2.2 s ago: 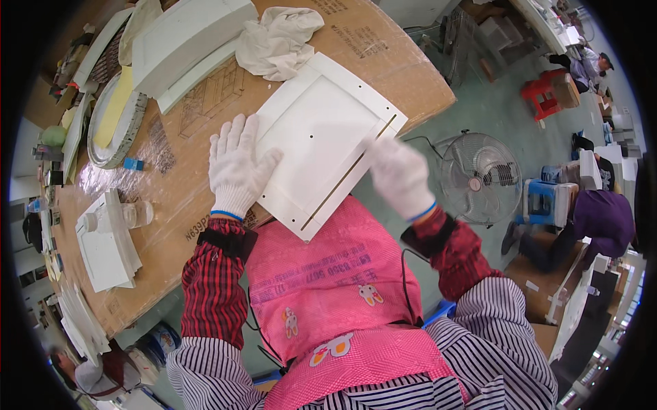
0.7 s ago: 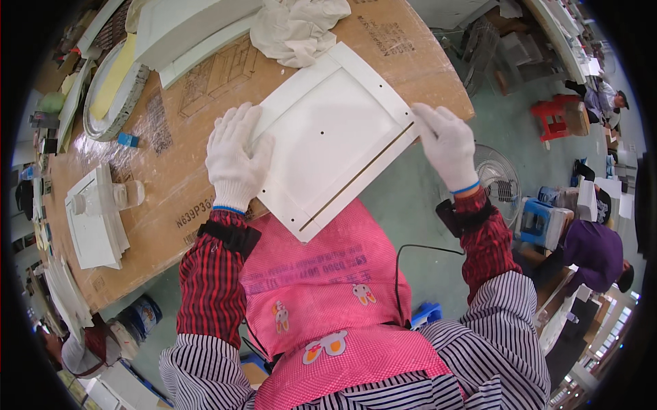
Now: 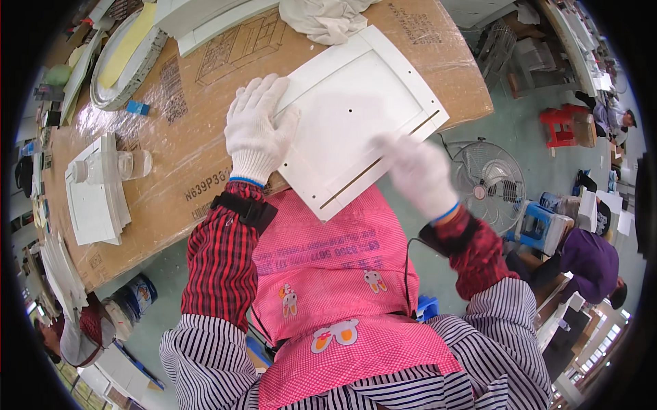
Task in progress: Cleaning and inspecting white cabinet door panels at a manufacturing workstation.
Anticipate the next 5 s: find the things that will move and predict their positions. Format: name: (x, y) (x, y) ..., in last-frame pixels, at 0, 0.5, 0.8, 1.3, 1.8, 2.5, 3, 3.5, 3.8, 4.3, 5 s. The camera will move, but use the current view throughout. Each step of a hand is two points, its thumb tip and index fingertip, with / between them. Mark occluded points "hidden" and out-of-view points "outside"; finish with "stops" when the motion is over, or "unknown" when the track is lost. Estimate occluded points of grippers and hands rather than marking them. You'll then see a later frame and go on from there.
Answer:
small gray sandpaper piece: (378, 141) (406, 129) (342, 173) (410, 130) (357, 171) (356, 171) (364, 171) (432, 126) (430, 132) (432, 131) (433, 121)
right hand: (395, 150)/(385, 139) (402, 150)/(391, 137) (368, 176)/(352, 165) (405, 151)/(396, 136) (371, 182)/(362, 167) (368, 182)/(360, 168) (386, 173)/(382, 162) (435, 139)/(434, 127) (433, 143)/(432, 130) (436, 144)/(433, 129) (439, 134)/(436, 120)

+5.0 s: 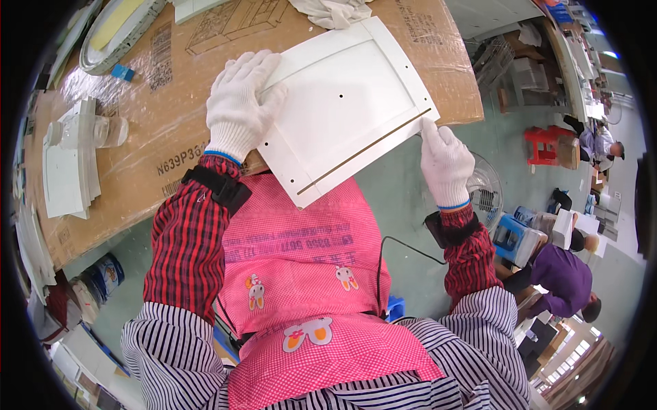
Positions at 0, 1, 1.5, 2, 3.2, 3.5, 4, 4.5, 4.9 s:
small gray sandpaper piece: (423, 121) (419, 133) (419, 124) (421, 130) (423, 135) (424, 141) (334, 170) (313, 175) (369, 142)
right hand: (427, 135)/(426, 120) (422, 146)/(421, 131) (423, 142)/(422, 125) (427, 147)/(424, 130) (427, 151)/(425, 136) (426, 153)/(426, 138) (349, 184)/(332, 167) (329, 191)/(312, 174) (383, 153)/(375, 140)

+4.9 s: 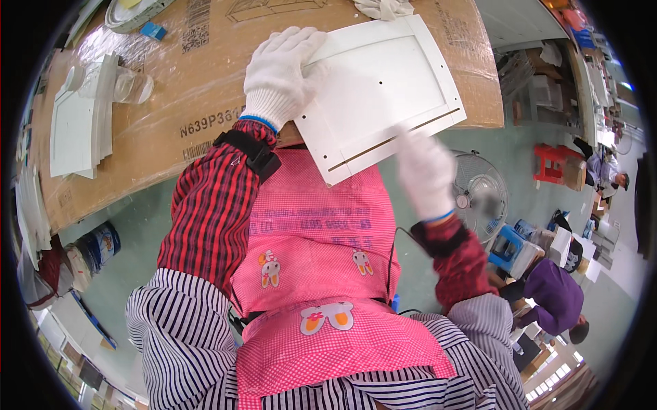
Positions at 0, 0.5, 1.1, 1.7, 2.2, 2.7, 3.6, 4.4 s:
small gray sandpaper piece: (397, 130) (423, 131) (426, 131) (374, 149) (388, 133) (293, 198) (437, 144) (379, 145)
right hand: (409, 142)/(403, 129) (423, 143)/(423, 129) (424, 147)/(424, 130) (382, 165)/(373, 150) (397, 147)/(389, 131) (309, 213)/(293, 199) (436, 151)/(438, 145) (389, 156)/(391, 150)

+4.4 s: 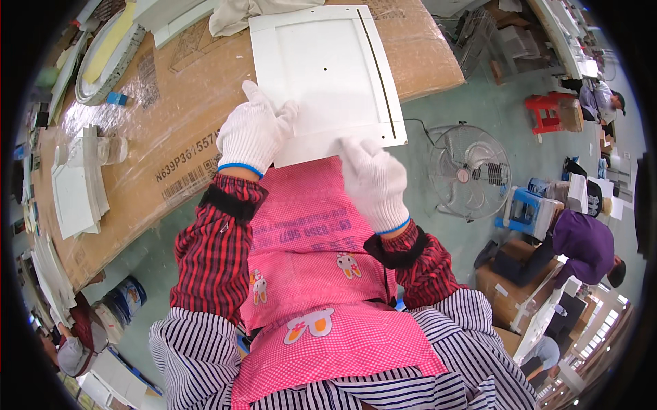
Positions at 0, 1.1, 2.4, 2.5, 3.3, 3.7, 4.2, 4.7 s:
white cabinet door panel: (328, 78) (284, 131) (243, 109) stops
small gray sandpaper piece: (343, 142) (388, 97) (313, 56) (312, 58) (319, 63) (310, 163) (316, 150) (314, 112)
left hand: (293, 105)/(244, 89) (313, 197)/(325, 165) (301, 62)/(290, 36) stops
right hand: (356, 150)/(356, 144) (393, 99)/(389, 114) (327, 66)/(313, 56) (327, 68)/(313, 58) (336, 80)/(318, 68) (336, 164)/(312, 154) (340, 148)/(330, 143) (341, 113)/(317, 104)

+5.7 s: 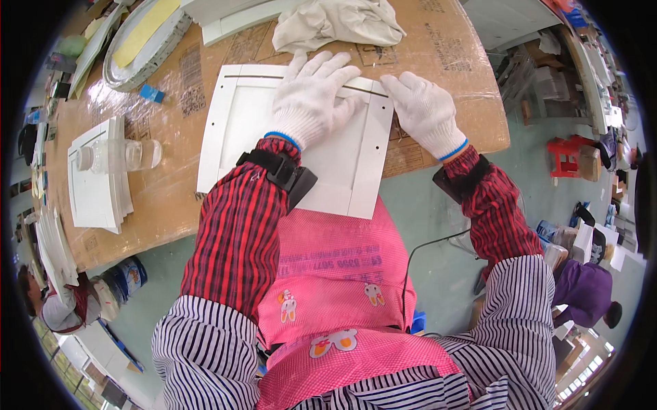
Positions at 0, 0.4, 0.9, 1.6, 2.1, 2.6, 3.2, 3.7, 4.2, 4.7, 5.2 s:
small gray sandpaper piece: (384, 79) (364, 169) (382, 147) (367, 174) (387, 103) (365, 136) (376, 114) (377, 115) (374, 118) (376, 96) (372, 138)
left hand: (356, 98)/(352, 68) (358, 95)/(354, 63) (357, 94)/(353, 63) (357, 93)/(352, 62) (356, 90)/(355, 63) (345, 80)/(352, 64) (348, 81)/(354, 62) (348, 82)/(354, 63) (350, 81)/(355, 62) (351, 84)/(356, 61) (355, 91)/(355, 62)
right hand: (396, 96)/(388, 85) (388, 177)/(373, 166) (394, 162)/(383, 148) (385, 183)/(371, 169) (398, 127)/(385, 111) (389, 149)/(372, 141) (394, 131)/(377, 115) (393, 134)/(378, 118) (392, 133)/(373, 116) (391, 118)/(378, 103) (386, 165)/(367, 145)

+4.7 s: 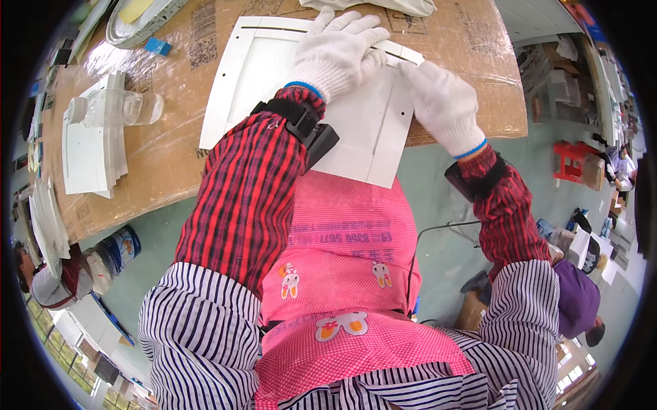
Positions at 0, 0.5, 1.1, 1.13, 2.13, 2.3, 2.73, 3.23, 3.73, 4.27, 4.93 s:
white cabinet door panel: (313, 94) (316, 94) (313, 93) (313, 93) (314, 94) (310, 95) (315, 95) (315, 93) (359, 99) stops
small gray sandpaper piece: (402, 66) (395, 106) (370, 181) (368, 189) (412, 45) (396, 87) (427, 33) (369, 211) (446, 112) (385, 150) (419, 143)
left hand: (377, 50)/(384, 28) (381, 57)/(383, 29) (383, 58)/(379, 30) (382, 58)/(379, 30) (384, 58)/(376, 29) (379, 59)/(370, 28) (382, 63)/(375, 32) (379, 56)/(368, 25) (393, 40)/(362, 14) (389, 42)/(364, 16) (388, 42)/(361, 15)
right hand: (416, 89)/(404, 72) (408, 136)/(390, 113) (391, 197)/(373, 181) (390, 202)/(373, 187) (420, 65)/(408, 43) (410, 110)/(395, 90) (429, 42)/(423, 30) (390, 219)/(370, 210) (450, 124)/(450, 114) (413, 158)/(408, 139) (427, 156)/(423, 139)

